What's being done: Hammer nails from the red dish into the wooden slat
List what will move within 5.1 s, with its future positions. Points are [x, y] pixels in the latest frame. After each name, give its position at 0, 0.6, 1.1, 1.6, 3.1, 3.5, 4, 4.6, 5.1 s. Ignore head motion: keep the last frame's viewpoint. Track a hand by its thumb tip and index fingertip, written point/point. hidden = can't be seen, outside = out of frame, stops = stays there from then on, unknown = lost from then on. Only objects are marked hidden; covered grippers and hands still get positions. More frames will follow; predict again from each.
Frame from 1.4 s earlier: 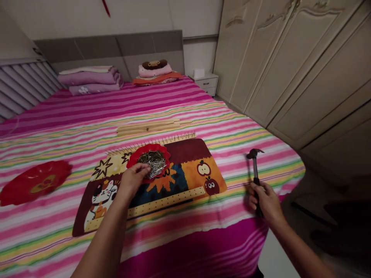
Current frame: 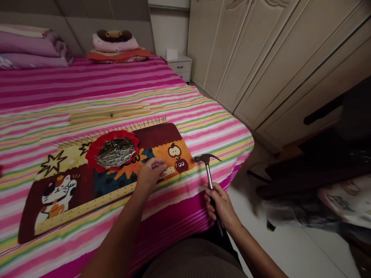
claw hammer with black handle: [212, 190] [208, 190] [193, 184] [208, 187] [206, 193] [205, 193] [205, 194] [201, 192] [206, 193]
steel nail: [165, 164] [171, 166] [172, 166] hidden hidden hidden hidden hidden hidden
steel nail: hidden hidden hidden hidden [161, 169] [166, 168] [170, 169] [174, 170] hidden
left hand: [169, 164]/[165, 163] [171, 166]/[171, 167] [170, 168]/[171, 170] [143, 161]/[147, 159] [164, 172]/[161, 169] [166, 170]/[167, 168] [170, 169]/[170, 168] [172, 171]/[173, 174] [164, 170]/[166, 170]
right hand: [206, 189]/[206, 187] [204, 191]/[202, 190] [194, 187]/[186, 175] [204, 185]/[202, 175] [203, 192]/[200, 182] [202, 193]/[200, 182] [202, 194]/[199, 184] [199, 194]/[192, 182] [204, 195]/[200, 183]

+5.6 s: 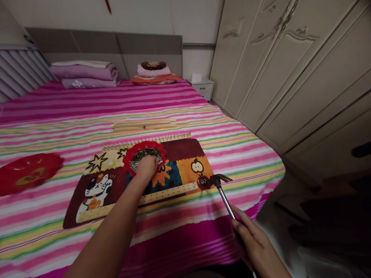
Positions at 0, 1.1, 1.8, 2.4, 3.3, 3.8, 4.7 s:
claw hammer with black handle: [234, 219] [235, 220] [228, 214] [222, 209] [231, 221] [234, 221] [231, 221]
steel nail: hidden [181, 182] [188, 184] [189, 183] hidden hidden hidden
steel nail: hidden hidden hidden hidden [163, 167] [185, 181] [190, 186]
left hand: [156, 163]/[157, 164] [184, 182]/[180, 181] [188, 184]/[188, 185] [187, 185]/[188, 185] [166, 173]/[166, 175] [187, 185]/[184, 181] [189, 187]/[189, 187]

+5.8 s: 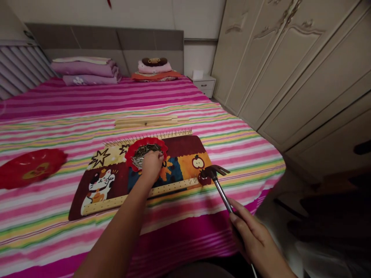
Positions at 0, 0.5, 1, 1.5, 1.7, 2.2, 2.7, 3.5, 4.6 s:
claw hammer with black handle: [231, 212] [231, 213] [231, 215] [229, 213] [228, 214] [222, 209] [215, 207] [225, 212] [226, 214]
steel nail: hidden hidden [167, 162] [182, 175] [183, 177] [185, 179] [187, 181] hidden hidden
left hand: [160, 157]/[162, 157] [159, 155]/[160, 157] [168, 164]/[167, 165] [184, 176]/[182, 176] [184, 176]/[183, 177] [184, 179]/[184, 179] [184, 181]/[185, 181] [157, 161]/[156, 162] [180, 183]/[179, 180]
right hand: [230, 213]/[222, 197] [231, 213]/[223, 198] [230, 215]/[222, 200] [229, 215]/[221, 201] [229, 215]/[220, 201] [221, 212]/[212, 198] [215, 209]/[207, 194] [224, 213]/[218, 198] [226, 214]/[218, 200]

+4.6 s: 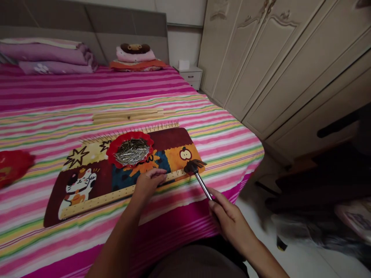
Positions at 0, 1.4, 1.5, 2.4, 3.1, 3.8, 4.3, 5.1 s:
steel nail: [166, 174] [173, 174] [173, 174] [174, 175] hidden hidden hidden hidden
steel nail: hidden hidden hidden hidden hidden [148, 163] [158, 172] [166, 173]
left hand: [167, 175]/[166, 173] [173, 175]/[173, 175] [172, 175]/[173, 176] [170, 177]/[172, 176] [142, 150]/[144, 153] [149, 168]/[147, 162] [156, 176]/[157, 170] [167, 172]/[167, 171]

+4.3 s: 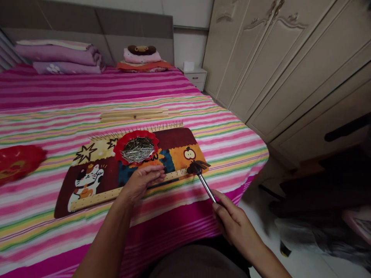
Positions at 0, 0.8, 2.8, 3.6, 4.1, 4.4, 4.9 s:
claw hammer with black handle: [215, 202] [215, 202] [213, 199] [213, 200] [207, 199] [200, 196] [209, 200]
steel nail: [163, 170] [170, 171] hidden hidden hidden hidden hidden
steel nail: hidden hidden [144, 148] [170, 174] [172, 175] [174, 175] hidden
left hand: [161, 174]/[163, 168] [171, 170]/[172, 169] [145, 149]/[145, 149] [171, 174]/[170, 174] [171, 176]/[173, 177] [171, 177]/[173, 177] [167, 176]/[170, 175]
right hand: [214, 203]/[207, 189] [214, 203]/[207, 191] [213, 199]/[207, 187] [212, 201]/[205, 190] [207, 201]/[198, 190] [199, 199]/[191, 187] [208, 204]/[201, 190]

